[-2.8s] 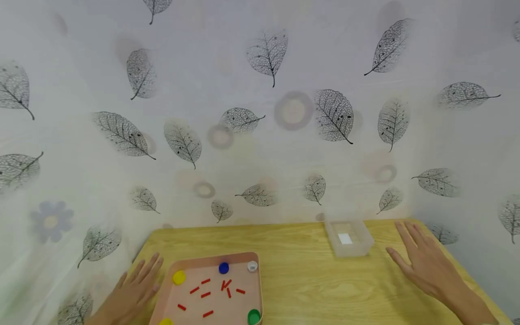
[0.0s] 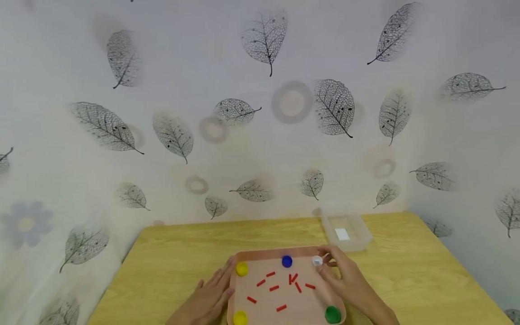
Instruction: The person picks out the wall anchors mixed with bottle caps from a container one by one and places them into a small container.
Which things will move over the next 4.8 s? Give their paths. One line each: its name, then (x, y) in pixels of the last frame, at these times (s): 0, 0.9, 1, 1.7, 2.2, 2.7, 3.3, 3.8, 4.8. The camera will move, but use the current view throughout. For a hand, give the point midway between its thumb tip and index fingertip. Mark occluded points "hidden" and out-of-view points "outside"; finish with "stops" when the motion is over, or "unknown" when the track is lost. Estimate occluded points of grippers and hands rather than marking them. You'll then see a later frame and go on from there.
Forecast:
red wall anchor: (310, 286) (310, 286) (297, 282) (298, 290) (296, 289) (301, 275) (302, 263) (313, 252) (332, 235)
right hand: (315, 257) (307, 282) (306, 284) (310, 291) (308, 290) (309, 285) (314, 271) (323, 257) (343, 237)

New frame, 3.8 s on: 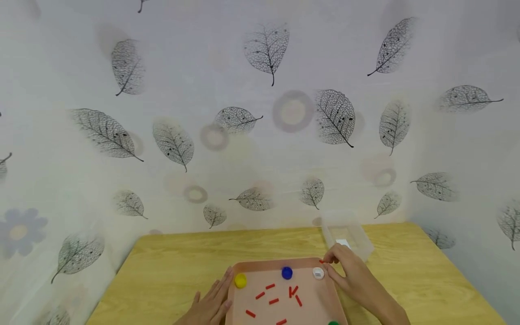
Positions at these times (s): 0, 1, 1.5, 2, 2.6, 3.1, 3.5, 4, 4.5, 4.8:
red wall anchor: (323, 262) (341, 242) (343, 237) (340, 233) (339, 235) (338, 241) hidden hidden hidden hidden
right hand: (324, 267) (344, 246) (345, 241) (343, 237) (341, 238) (341, 237) (341, 236) (339, 239) (330, 250) (323, 258)

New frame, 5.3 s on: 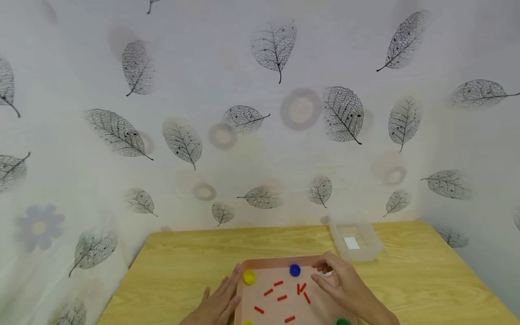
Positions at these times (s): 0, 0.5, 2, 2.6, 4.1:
red wall anchor: (290, 319) (290, 319) (289, 317) (288, 311) (321, 266)
right hand: (312, 273) (294, 295) (290, 322) (289, 314) (324, 270)

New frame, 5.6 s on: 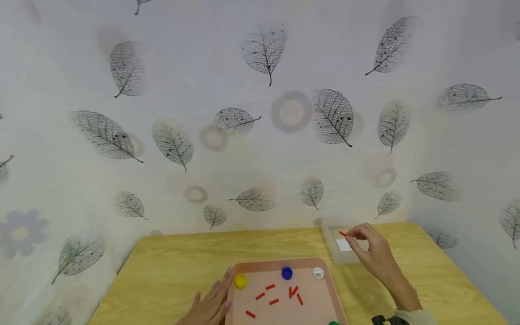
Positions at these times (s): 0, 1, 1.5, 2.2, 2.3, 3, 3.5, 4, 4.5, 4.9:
right hand: (346, 239) (347, 242) (347, 242) (342, 239) (340, 240) (317, 263) (301, 282) (298, 295) (297, 300) (297, 301)

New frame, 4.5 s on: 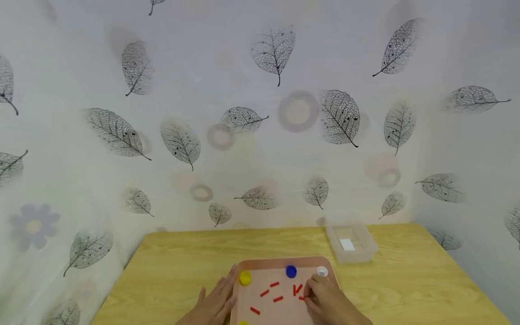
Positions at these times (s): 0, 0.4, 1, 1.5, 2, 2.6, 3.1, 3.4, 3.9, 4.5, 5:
red wall anchor: (302, 298) (303, 298) (303, 290) (309, 280) (314, 268) (325, 248) (337, 237) (343, 235) (345, 238) (343, 245) (343, 250)
left hand: (239, 309) (236, 320) (236, 283) (237, 284) (237, 288) (237, 298) (237, 291) (237, 282) unknown
right hand: (304, 299) (303, 300) (307, 294) (310, 279) (317, 272) (329, 253) (340, 240) (347, 239) (348, 243) stops

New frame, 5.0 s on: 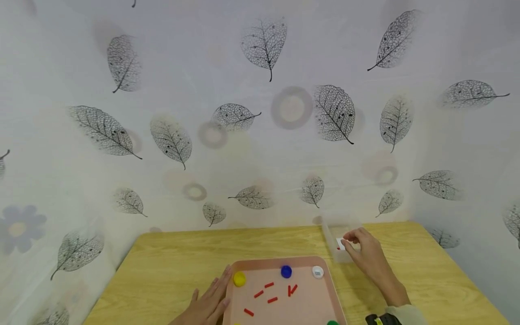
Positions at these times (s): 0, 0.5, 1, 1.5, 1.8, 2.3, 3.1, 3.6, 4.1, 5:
red wall anchor: (294, 289) (294, 289) (294, 289) (294, 289) (294, 289) (293, 291) (293, 289) (292, 284) (296, 273) (323, 247)
left hand: (231, 284) (231, 285) (232, 299) (231, 288) (230, 286) (231, 305) (230, 283) (230, 283) unknown
right hand: (343, 242) (335, 242) (314, 255) (296, 274) (294, 281) (296, 290) (296, 290) (295, 285) (299, 278) (326, 252)

